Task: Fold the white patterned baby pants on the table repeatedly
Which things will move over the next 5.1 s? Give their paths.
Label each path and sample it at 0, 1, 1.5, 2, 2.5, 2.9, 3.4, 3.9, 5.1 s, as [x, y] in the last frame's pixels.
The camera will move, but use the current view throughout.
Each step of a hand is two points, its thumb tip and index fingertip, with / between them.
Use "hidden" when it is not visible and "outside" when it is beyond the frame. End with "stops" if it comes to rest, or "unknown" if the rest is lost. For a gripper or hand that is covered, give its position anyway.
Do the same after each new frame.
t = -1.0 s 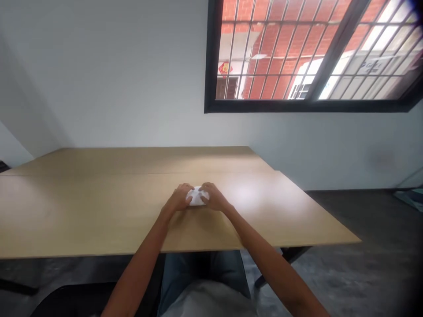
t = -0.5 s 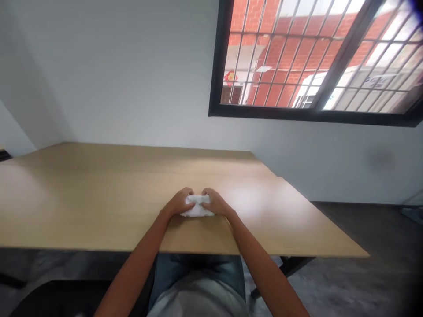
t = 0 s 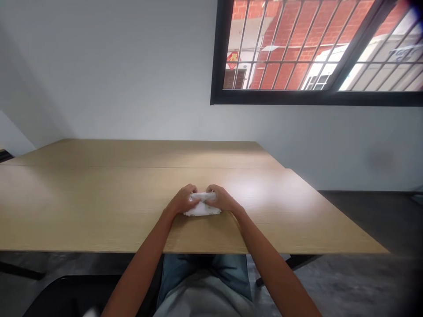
white patterned baby pants: [202, 205] [205, 212] [211, 255] [209, 229] [208, 213] [207, 202] [212, 208] [210, 221] [200, 194]
left hand: [198, 198]/[196, 196] [195, 200]/[200, 201] [196, 247]/[203, 238] unknown
right hand: [209, 201]/[209, 195] [214, 197]/[217, 202] [233, 242]/[225, 237] unknown

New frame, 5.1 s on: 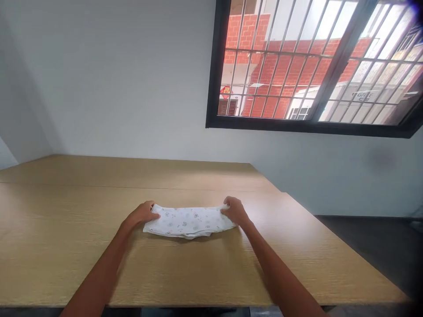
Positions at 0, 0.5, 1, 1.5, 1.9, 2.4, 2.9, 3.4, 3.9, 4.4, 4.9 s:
white patterned baby pants: [190, 222] [193, 226] [192, 225] [198, 220] [191, 224] [195, 221] [197, 221] [206, 221] [182, 221] [182, 221] [188, 225]
left hand: [159, 215]/[156, 212] [194, 219]/[198, 211] [174, 224]/[172, 209] [194, 227]/[199, 218] [179, 222]/[172, 208] [177, 223]/[171, 210] [193, 227]/[197, 219] [203, 232]/[205, 223] [168, 192]/[179, 203] [169, 216]/[171, 211] [187, 222]/[187, 212]
right hand: [224, 211]/[225, 206] [195, 210]/[192, 209] [210, 221]/[212, 209] [184, 214]/[182, 214] [202, 224]/[210, 208] [220, 216]/[227, 209] [228, 210]/[230, 210] [235, 203]/[235, 195] [190, 200]/[191, 196] [196, 223]/[195, 222] [191, 210]/[189, 209]

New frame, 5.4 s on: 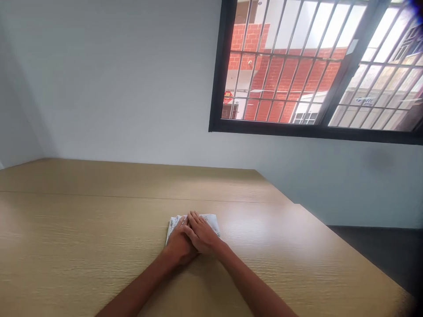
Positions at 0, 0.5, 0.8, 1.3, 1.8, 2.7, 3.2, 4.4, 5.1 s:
white patterned baby pants: [195, 227] [197, 232] [201, 233] [196, 227] [195, 220] [199, 233] [200, 234] [200, 239] [199, 240]
left hand: [204, 241]/[207, 221] [202, 239]/[188, 214] [202, 239]/[193, 217] [181, 224]/[187, 219] [181, 245]/[200, 238] [196, 236]/[194, 232] [189, 230]/[191, 218] [204, 239]/[190, 218] [199, 233]/[196, 218]
right hand: [185, 226]/[188, 213] [201, 228]/[207, 214] [211, 227]/[214, 213] [213, 234]/[211, 222] [210, 245]/[205, 239] [211, 222]/[213, 228] [212, 224]/[211, 227] [205, 228]/[207, 215] [201, 232]/[202, 217]

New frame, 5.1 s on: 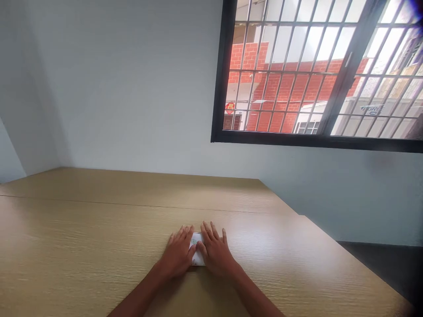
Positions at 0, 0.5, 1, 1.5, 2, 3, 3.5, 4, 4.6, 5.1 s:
white patterned baby pants: [197, 248] [200, 245] [199, 245] [199, 246] [198, 247] [193, 250] [197, 249] [196, 253] outside outside
left hand: [197, 241]/[194, 227] [188, 228]/[190, 234] [189, 234]/[182, 242] [197, 240]/[189, 250] [196, 241]/[200, 247] [193, 243]/[195, 236] [193, 246]/[192, 240] [186, 236]/[191, 240] outside outside
right hand: [198, 240]/[200, 225] [216, 229]/[213, 221] [210, 231]/[210, 236] [205, 238]/[205, 244] [203, 242]/[200, 245] [201, 248]/[199, 237] [199, 252]/[207, 237] [203, 244]/[209, 240] outside unknown

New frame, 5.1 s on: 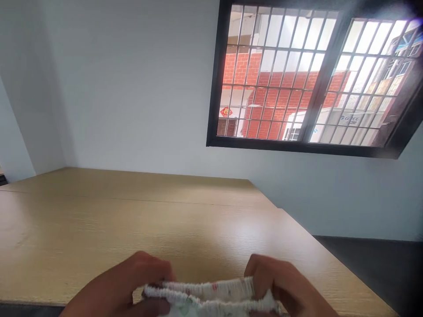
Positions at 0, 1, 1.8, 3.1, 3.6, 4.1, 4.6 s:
white patterned baby pants: [208, 299] [199, 249] [198, 253] [197, 231] [192, 236] stops
left hand: [168, 296]/[166, 287] [203, 230]/[199, 219] [163, 281]/[166, 278] [169, 215]/[168, 221] [163, 219]/[161, 216] [191, 232]/[191, 219] [182, 232]/[180, 220]

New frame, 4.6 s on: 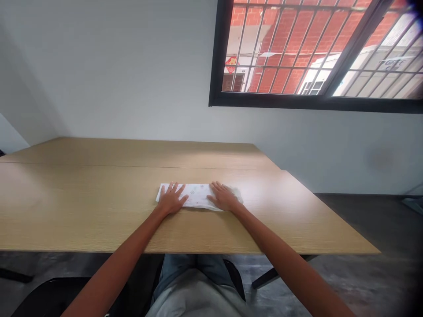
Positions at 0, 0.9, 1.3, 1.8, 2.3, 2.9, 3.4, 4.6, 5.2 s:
white patterned baby pants: [198, 195] [199, 196] [199, 197] [199, 196] [204, 196] [205, 200] [202, 205] [194, 205] [194, 195]
left hand: [188, 195]/[186, 184] [198, 200]/[195, 188] [180, 199]/[172, 189] [190, 196]/[186, 186] [183, 197]/[176, 187] [198, 220]/[206, 208] [184, 184]/[193, 190] [184, 199]/[191, 193] [203, 204]/[204, 193]
right hand: [207, 196]/[209, 184] [198, 203]/[201, 189] unknown

